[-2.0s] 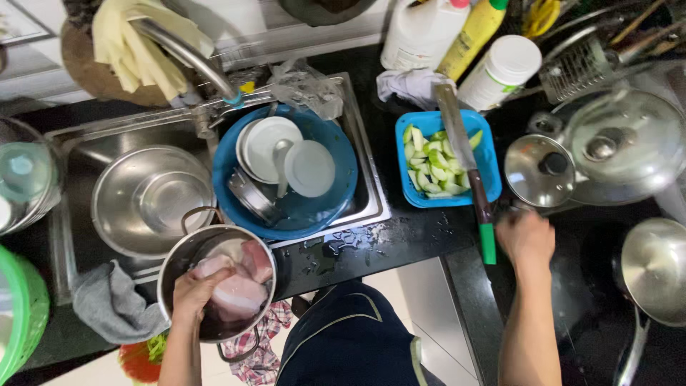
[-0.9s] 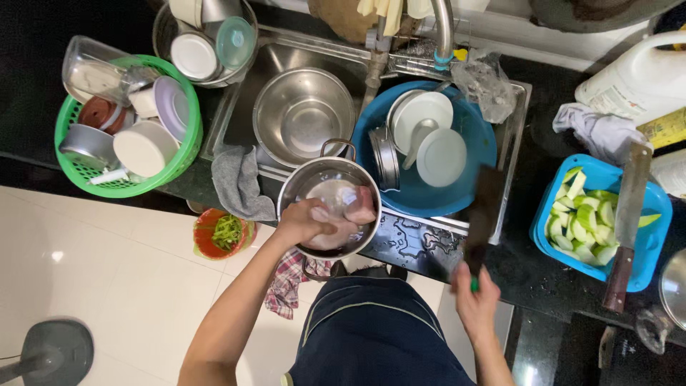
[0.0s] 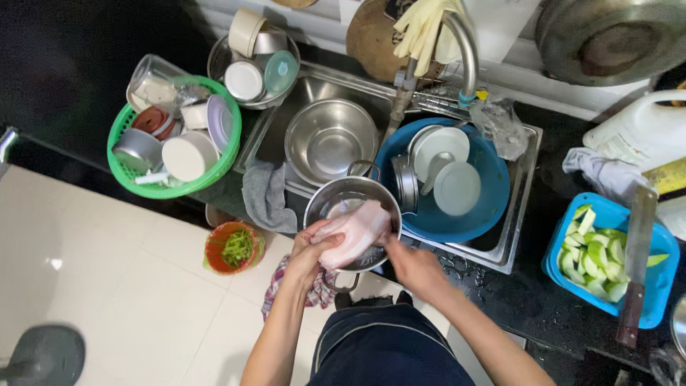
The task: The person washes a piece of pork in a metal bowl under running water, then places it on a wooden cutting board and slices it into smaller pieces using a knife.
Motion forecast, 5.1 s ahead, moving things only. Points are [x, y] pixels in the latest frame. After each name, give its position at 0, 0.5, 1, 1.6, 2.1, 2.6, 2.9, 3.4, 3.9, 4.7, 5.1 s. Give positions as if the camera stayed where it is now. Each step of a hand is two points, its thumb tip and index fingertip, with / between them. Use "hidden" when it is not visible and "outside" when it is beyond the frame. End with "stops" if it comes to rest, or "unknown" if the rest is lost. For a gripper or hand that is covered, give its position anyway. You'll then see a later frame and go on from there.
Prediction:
green-handled knife: [366, 219] [389, 195] [381, 205] [373, 217] [377, 213] [364, 222] [371, 221] [396, 220] [388, 218] [401, 217] [405, 225]
large piece of pork with skin: [350, 234] [367, 224] [346, 228] [348, 220] [349, 223] [354, 225] [354, 227] [358, 228] [350, 225] stops
left hand: [341, 240]/[339, 222] [372, 249]/[351, 218] [336, 221]/[339, 213] [331, 226]/[334, 215] [321, 229]/[333, 217] [327, 227]/[342, 222] [328, 230]/[342, 222] [327, 227]/[346, 218] [319, 234]/[334, 204] [343, 221]/[335, 197] [363, 207]/[335, 189]
right hand: [391, 253]/[389, 237] [374, 232]/[376, 204] [380, 236]/[378, 209] [382, 249]/[385, 224] [384, 251]/[384, 229] [380, 250]/[385, 215] [381, 239]/[369, 223] [409, 221]/[399, 260] [392, 225]/[388, 243] [403, 217]/[395, 202] [408, 228]/[394, 224]

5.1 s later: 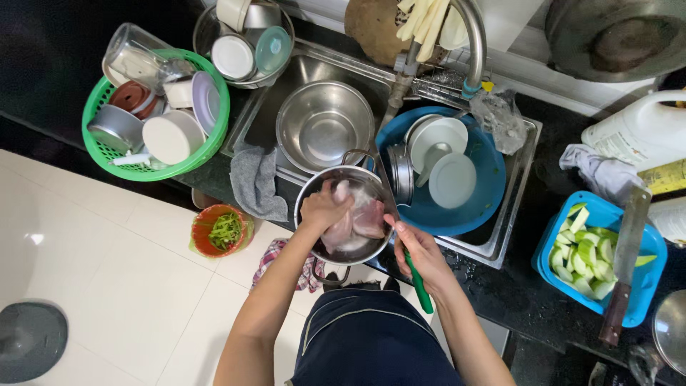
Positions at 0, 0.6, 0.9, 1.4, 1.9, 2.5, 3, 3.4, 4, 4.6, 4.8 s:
green-handled knife: [397, 220] [391, 217] [347, 205] [319, 224] [287, 243] [289, 246] [291, 250] [297, 244] [305, 237] [325, 226] [367, 202]
large piece of pork with skin: [339, 220] [342, 201] [328, 199] [328, 199] [316, 203] [314, 199] [329, 196] [331, 198] [327, 194] stops
left hand: [354, 197]/[327, 177] [323, 232]/[343, 197] [338, 221]/[335, 209] [315, 220]/[320, 220] [284, 235]/[290, 236] [284, 236]/[292, 232] [286, 242]/[294, 238] [290, 238]/[297, 235] [299, 230]/[307, 228] [319, 219]/[325, 220] [344, 209]/[359, 204]
right hand: [400, 225]/[386, 219] [395, 221]/[377, 224] [356, 219]/[351, 215] [325, 210]/[329, 219] [348, 233]/[343, 233] [341, 228]/[327, 215] [326, 222]/[318, 193] [326, 218]/[317, 193] [345, 227]/[353, 197] [341, 214]/[344, 195] [353, 220]/[352, 194]

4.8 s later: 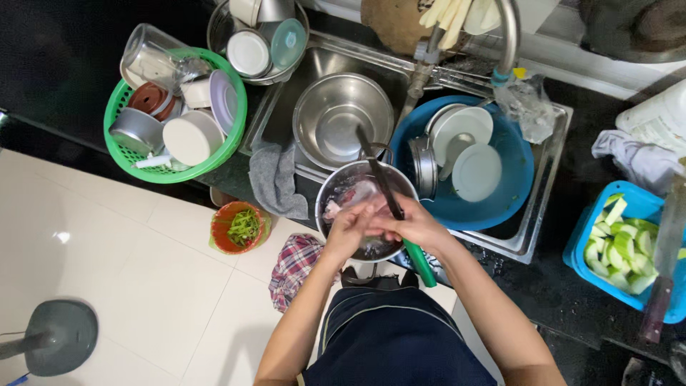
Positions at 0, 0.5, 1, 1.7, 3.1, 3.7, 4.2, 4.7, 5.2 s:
green-handled knife: [392, 202] [425, 200] [425, 226] [392, 218] [381, 225] [417, 219] [417, 246] [375, 209] [340, 217]
small piece of pork: hidden [388, 218] [386, 213] [354, 212] [356, 227] [372, 230] [383, 217] [373, 232] [368, 225]
left hand: [370, 209]/[385, 204] [398, 229]/[378, 208] [390, 227]/[378, 197] [364, 221]/[353, 204] [352, 204]/[363, 199] [375, 219]/[366, 209] [386, 222]/[368, 203] [367, 212]/[378, 213] [336, 217]/[336, 213]
right hand: [379, 221]/[376, 194] [418, 217]/[411, 194] [415, 212]/[411, 198] [397, 206]/[388, 221] [393, 224]/[381, 219] [412, 208]/[396, 202] [399, 215]/[387, 201] [378, 209]/[382, 188] [372, 209]/[368, 198]

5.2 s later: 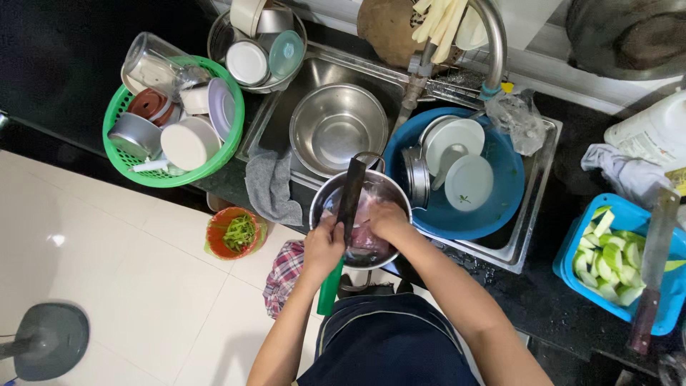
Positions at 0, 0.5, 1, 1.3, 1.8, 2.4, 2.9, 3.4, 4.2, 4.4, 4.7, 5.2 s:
green-handled knife: [344, 225] [345, 224] [345, 228] [376, 223] [547, 244] [554, 278] stops
two-handled steel pot: [360, 219] [360, 219] [360, 219] [360, 219] [360, 219] [360, 219] [360, 219] [360, 219] [359, 222] [357, 225] [363, 224] [401, 226]
large piece of pork with skin: [364, 206] [364, 206] [364, 206] [364, 206] [413, 213] [363, 224] [350, 213] [356, 210] [365, 209] [370, 212] [389, 204] [464, 204]
small piece of pork: [370, 234] [370, 239] [370, 239] [370, 239] [370, 239] [370, 239] [379, 212] [383, 196] [375, 211] [370, 211] [374, 204] [420, 200]
left hand: [339, 225]/[340, 221] [343, 220]/[339, 214] [342, 221]/[344, 203] [364, 215]/[365, 199] [382, 252]/[392, 207] [365, 194]/[348, 190] [366, 233]/[347, 190] [352, 187]/[342, 187] [343, 192]/[363, 192] [346, 192]/[364, 192] [356, 182]/[376, 181] [418, 170]/[439, 172]
right hand: [375, 217]/[371, 206] [367, 206]/[365, 208] [371, 201]/[364, 202] [370, 236]/[373, 213] [522, 275]/[542, 253] [452, 256]/[449, 243] [373, 236]/[370, 211] [378, 204]/[380, 184] [400, 210]/[407, 189] [401, 233]/[418, 203] [411, 248]/[407, 226] [452, 263]/[446, 247]

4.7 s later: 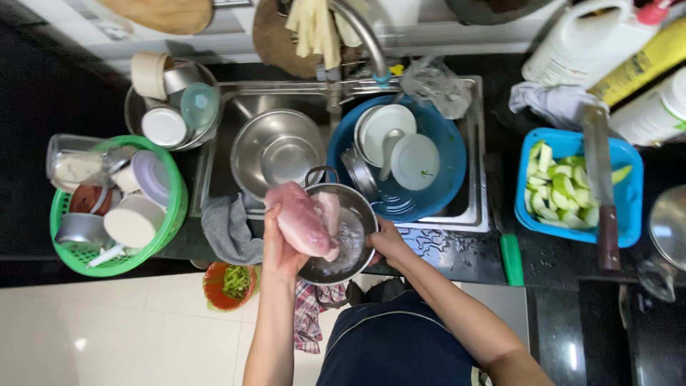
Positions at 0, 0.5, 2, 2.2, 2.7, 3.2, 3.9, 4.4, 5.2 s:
two-handled steel pot: [327, 234] [359, 223] [511, 89] [509, 88] [514, 84] [514, 81] [418, 184] [408, 175] [386, 155]
large piece of pork with skin: [299, 220] [350, 198] [350, 204] [345, 203] [332, 199] [349, 194] [450, 164] [393, 131] [393, 131]
small piece of pork: [327, 212] [366, 195] [385, 201] [382, 199] [373, 194] [384, 189] [421, 188] [346, 138] [346, 138]
metal tap handle: [333, 99] [333, 99] [333, 99] [333, 99] [333, 99] [333, 99] [333, 99] [334, 114] [334, 112]
left hand: [276, 207]/[303, 196] [315, 179]/[343, 170] [336, 193]/[360, 187] [333, 192]/[357, 188] [326, 190]/[351, 184] [339, 181]/[365, 178] [429, 159]/[431, 154] [337, 117]/[337, 109] [340, 136]/[346, 125]
right hand: [367, 242]/[359, 222] [405, 243]/[398, 229] [538, 68]/[544, 74] [522, 66]/[535, 64] [484, 68]/[495, 47] [488, 80]/[485, 34] [472, 180]/[460, 161] [448, 184]/[446, 165] [416, 163]/[418, 141]

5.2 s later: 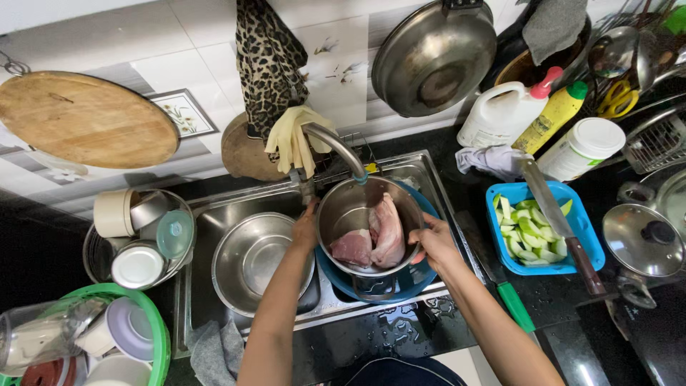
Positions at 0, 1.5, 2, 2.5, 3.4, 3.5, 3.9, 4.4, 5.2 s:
two-handled steel pot: [370, 227] [359, 206] [364, 207] [372, 209] [415, 231] [419, 234] [440, 231] [450, 241] [443, 195]
large piece of pork with skin: [388, 231] [384, 209] [394, 211] [463, 222] [463, 222] [463, 222] [463, 222] [466, 232] hidden
small piece of pork: [352, 248] [352, 248] [356, 237] [360, 228] [393, 252] [393, 252] [393, 252] [438, 268] hidden
metal tap handle: [309, 196] hidden [310, 196] [310, 196] [313, 192] [315, 188] [325, 195] stops
left hand: [324, 221]/[327, 210] [373, 212]/[356, 182] [377, 206]/[382, 191] [368, 203]/[368, 203] [331, 200]/[332, 190] [336, 203]/[338, 194] [375, 230]/[377, 219] [472, 250]/[432, 228] [452, 192]/[449, 178]
right hand: [410, 238]/[404, 216] [398, 215]/[391, 197] [401, 217]/[394, 203] [408, 220]/[401, 205] [453, 249]/[449, 222] [458, 251]/[458, 219] [480, 246]/[481, 213] [492, 240]/[480, 210] [443, 203]/[428, 173]

